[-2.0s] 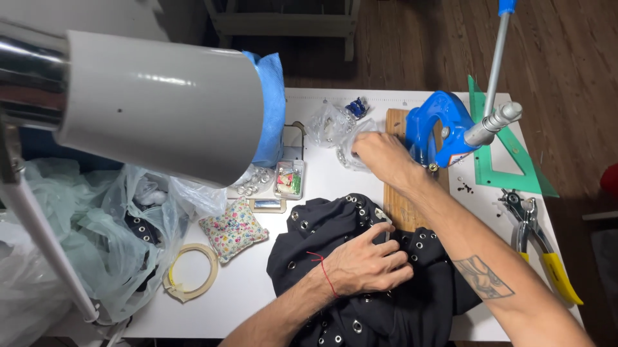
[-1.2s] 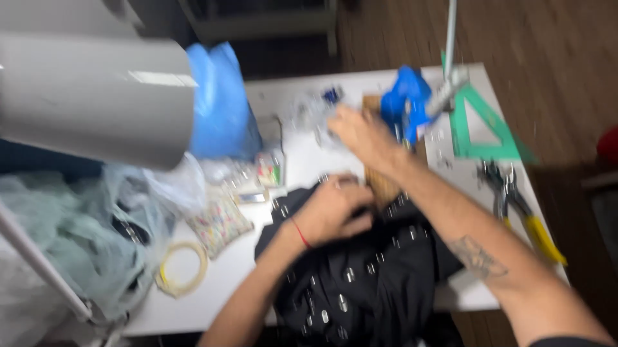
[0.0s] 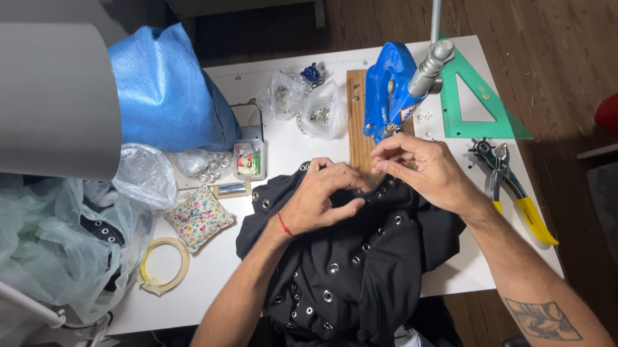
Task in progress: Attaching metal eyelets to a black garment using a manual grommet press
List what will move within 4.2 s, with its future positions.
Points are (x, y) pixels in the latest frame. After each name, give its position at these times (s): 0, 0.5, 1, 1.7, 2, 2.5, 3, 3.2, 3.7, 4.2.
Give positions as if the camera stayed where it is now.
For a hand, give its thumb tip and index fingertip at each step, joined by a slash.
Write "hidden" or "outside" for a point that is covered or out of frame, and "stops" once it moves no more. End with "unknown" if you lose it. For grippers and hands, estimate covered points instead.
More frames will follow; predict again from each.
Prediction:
small silver eyelet: (374, 165) (370, 187) hidden hidden hidden hidden hidden hidden hidden hidden
left hand: (365, 204)/(367, 193) (368, 204)/(366, 195) (367, 202)/(360, 199) (363, 201)/(358, 197) (365, 196)/(361, 191) (363, 193)/(361, 181) (364, 197)/(365, 178) (361, 198)/(363, 178) (362, 198)/(354, 172) (360, 195)/(345, 173)
right hand: (377, 164)/(369, 156) (369, 183)/(364, 180) (369, 192)/(367, 193) (367, 202)/(365, 185) (371, 197)/(368, 180) (367, 195)/(362, 181) (369, 192)/(365, 185) (370, 192)/(365, 187) (367, 194)/(366, 187) (366, 192)/(361, 169)

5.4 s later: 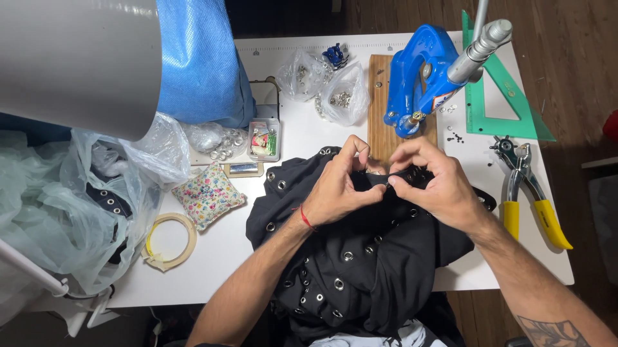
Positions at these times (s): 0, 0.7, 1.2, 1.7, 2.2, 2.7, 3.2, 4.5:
black garment with eyelets: (357, 246) (359, 246) (363, 246) (381, 220) (384, 217) (387, 213) (386, 209) (375, 214)
small silver eyelet: (388, 186) (385, 187) (397, 188) (433, 124) hidden hidden hidden hidden
left hand: (387, 189)/(367, 163) (383, 186)/(364, 164) (393, 189)/(380, 163) (415, 124)/(404, 100) (417, 116)/(411, 94) (411, 118)/(414, 108) (420, 118)/(416, 111) (414, 115)/(417, 109)
right hand: (391, 182)/(395, 156) (395, 184)/(400, 149) (407, 190)/(403, 162) (438, 120)/(440, 121) (431, 114)/(438, 115) (462, 113)/(462, 102) (459, 116)/(460, 110) (434, 110)/(438, 109)

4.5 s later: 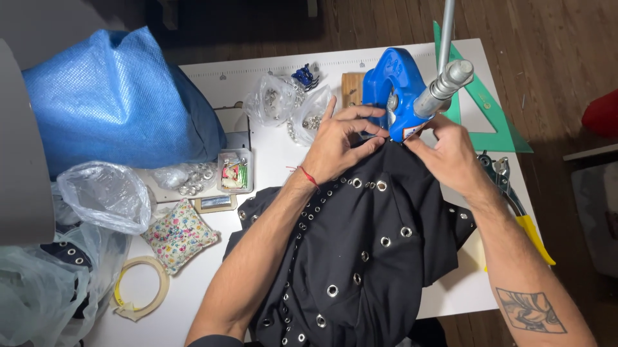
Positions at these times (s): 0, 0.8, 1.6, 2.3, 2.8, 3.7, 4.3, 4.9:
grommet press lever with blue grip: (447, 29) (447, 29) (447, 29) (447, 29) (447, 29) outside outside (564, 100)
right hand: (405, 134)/(411, 131) (429, 125)/(435, 120) (398, 141)/(405, 143) (397, 140)/(404, 137) (406, 147)/(405, 140) outside outside outside/(574, 94)

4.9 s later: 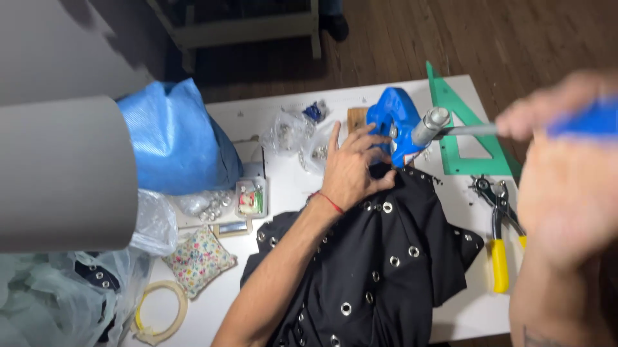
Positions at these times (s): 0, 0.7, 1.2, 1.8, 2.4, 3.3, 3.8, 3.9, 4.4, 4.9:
black garment with eyelets: (365, 260) (363, 267) (363, 280) (349, 310) outside (362, 342) (348, 314) (349, 315) (350, 312) (347, 333)
grommet press lever with blue grip: (512, 127) (457, 89) stops
left hand: (393, 175)/(387, 166) (385, 172)/(383, 165) (376, 187)/(375, 180) (343, 314)/(326, 262) outside/(335, 335) (295, 311)/(283, 266) (288, 247)/(281, 223) (295, 248)/(290, 226) (291, 243)/(296, 229) (300, 253)/(297, 228)
right hand: (592, 139)/(543, 122) (410, 169)/(409, 168) (411, 203)/(416, 188) outside outside/(394, 302) (470, 289)/(463, 259) (446, 268)/(445, 238) (438, 265)/(436, 236) (432, 267)/(430, 229) (347, 261)/(342, 261)

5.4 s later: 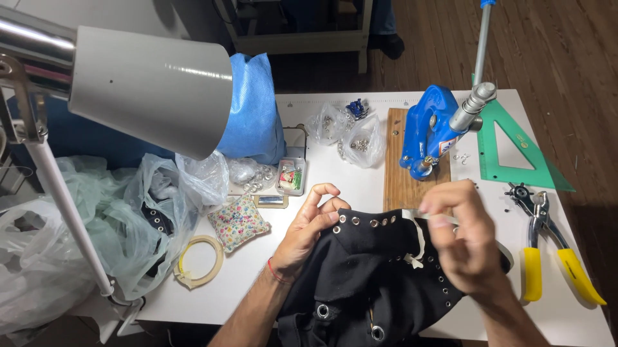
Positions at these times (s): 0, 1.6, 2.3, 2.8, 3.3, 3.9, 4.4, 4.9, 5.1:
black garment with eyelets: (372, 281) (387, 270) (366, 289) (369, 288) (371, 293) (370, 285) (373, 288) stops
left hand: (337, 217)/(337, 195) (339, 195)/(328, 182) (316, 204)/(305, 193) (301, 200)/(301, 190) (399, 237)/(382, 202) (352, 212)/(367, 192) (365, 224)/(367, 214) (365, 229)/(363, 231) (366, 232)/(358, 247)
right hand: (438, 214)/(429, 216) outside (459, 289)/(455, 279) (466, 274)/(464, 261) (467, 273)/(455, 260) (475, 234)/(467, 223) (482, 234)/(472, 220) (484, 280)/(483, 259) (481, 278)/(479, 264)

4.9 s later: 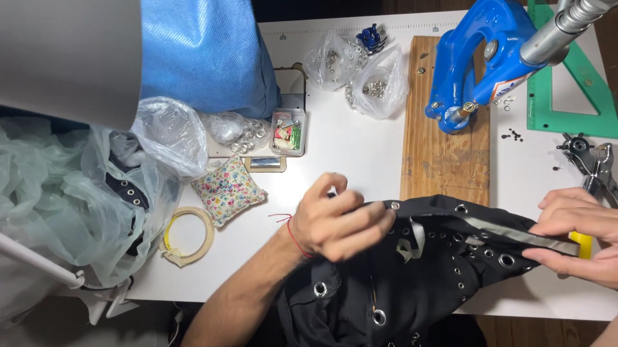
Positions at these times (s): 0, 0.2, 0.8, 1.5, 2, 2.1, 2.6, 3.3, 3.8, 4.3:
black garment with eyelets: (396, 275) (397, 276) (400, 278) (392, 274) (393, 264) (393, 261) (394, 261) (395, 260) (427, 293) (543, 344)
left hand: (390, 211)/(388, 213) (393, 216)/(381, 234) (388, 229)/(400, 234) (390, 209)/(384, 193) (374, 194)/(377, 187) (375, 191)/(374, 191) (353, 195)/(371, 171) (342, 192)/(334, 188) (295, 198)/(289, 206) (405, 195)/(410, 195)
right hand: (527, 258)/(529, 234) (525, 256)/(525, 241) (532, 251)/(528, 234) (539, 243)/(540, 223) (537, 211)/(529, 206) (538, 210)/(529, 209) (541, 207)/(533, 198) (548, 209)/(533, 199) outside outside

